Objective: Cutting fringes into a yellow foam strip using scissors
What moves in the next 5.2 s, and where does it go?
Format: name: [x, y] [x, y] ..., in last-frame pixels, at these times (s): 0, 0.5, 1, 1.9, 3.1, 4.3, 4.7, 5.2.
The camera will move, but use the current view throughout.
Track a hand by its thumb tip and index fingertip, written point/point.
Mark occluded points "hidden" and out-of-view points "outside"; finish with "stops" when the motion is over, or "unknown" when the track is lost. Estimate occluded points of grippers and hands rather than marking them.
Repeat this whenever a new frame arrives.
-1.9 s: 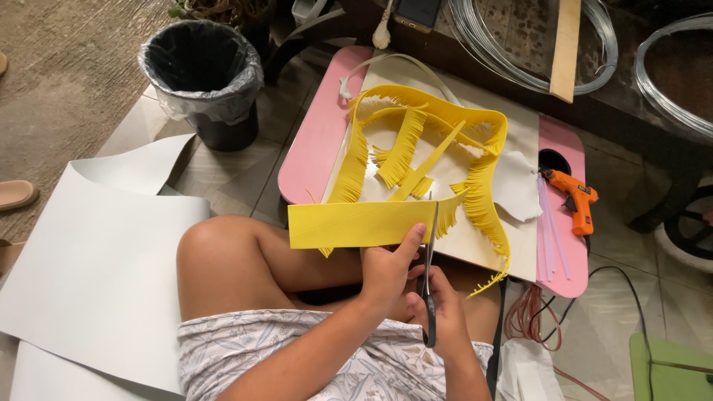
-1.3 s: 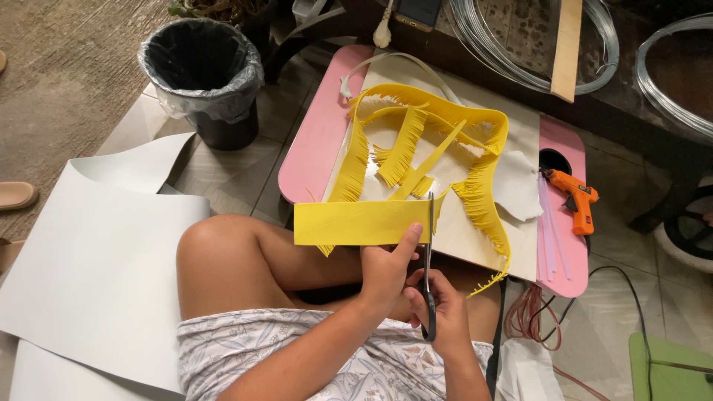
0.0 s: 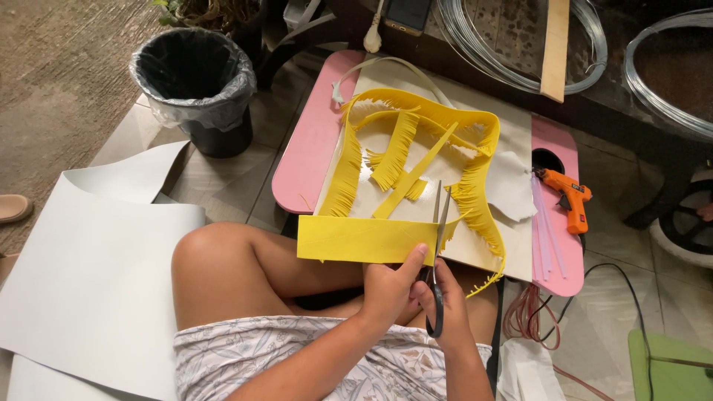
wide yellow foam strip: [373, 241] [362, 231] stops
black-handled scissors: [435, 261] [423, 270] [421, 266] [420, 267] [419, 273] [420, 269] [419, 273] [419, 267]
left hand: [419, 251]/[416, 255] [408, 234]/[408, 239] [408, 234]/[405, 243] [408, 233]/[406, 240] stops
right hand: [416, 284]/[416, 263] [404, 297]/[401, 274] [400, 293]/[406, 281] [399, 295]/[405, 282] [399, 301]/[401, 280] [398, 295]/[405, 280] [402, 301]/[401, 280] [397, 294]/[405, 283]

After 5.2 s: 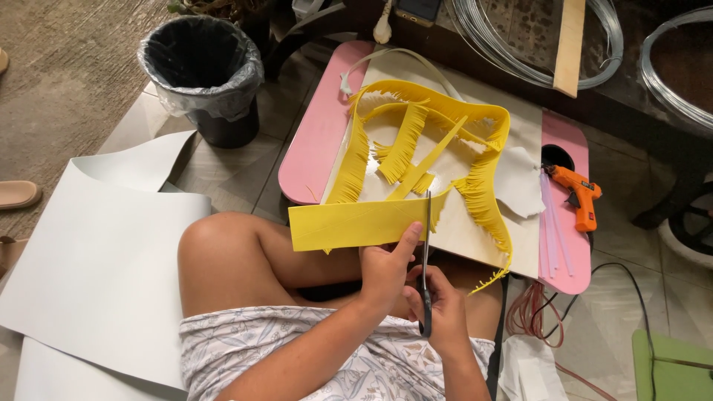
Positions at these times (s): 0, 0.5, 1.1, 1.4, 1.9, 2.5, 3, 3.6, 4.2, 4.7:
wide yellow foam strip: [367, 224] [371, 222] [368, 220] [368, 222] [366, 222] [372, 223] [370, 225] [384, 235] [369, 227] [370, 226]
left hand: [416, 229]/[415, 235] [417, 230]/[414, 243] [413, 228]/[410, 235] [415, 228]/[413, 237] [414, 227]/[412, 232] [418, 230]/[416, 237] [414, 230]/[412, 235] [424, 246]/[422, 253] [412, 229]/[410, 240] [414, 231]/[410, 243]
right hand: [402, 291]/[410, 279] [404, 296]/[408, 275] [405, 294]/[409, 277] [401, 298]/[406, 277] [405, 295]/[410, 278] [404, 291]/[410, 280] [406, 291]/[410, 282] [419, 282]/[418, 259] [409, 298]/[405, 271] [404, 292]/[409, 279]

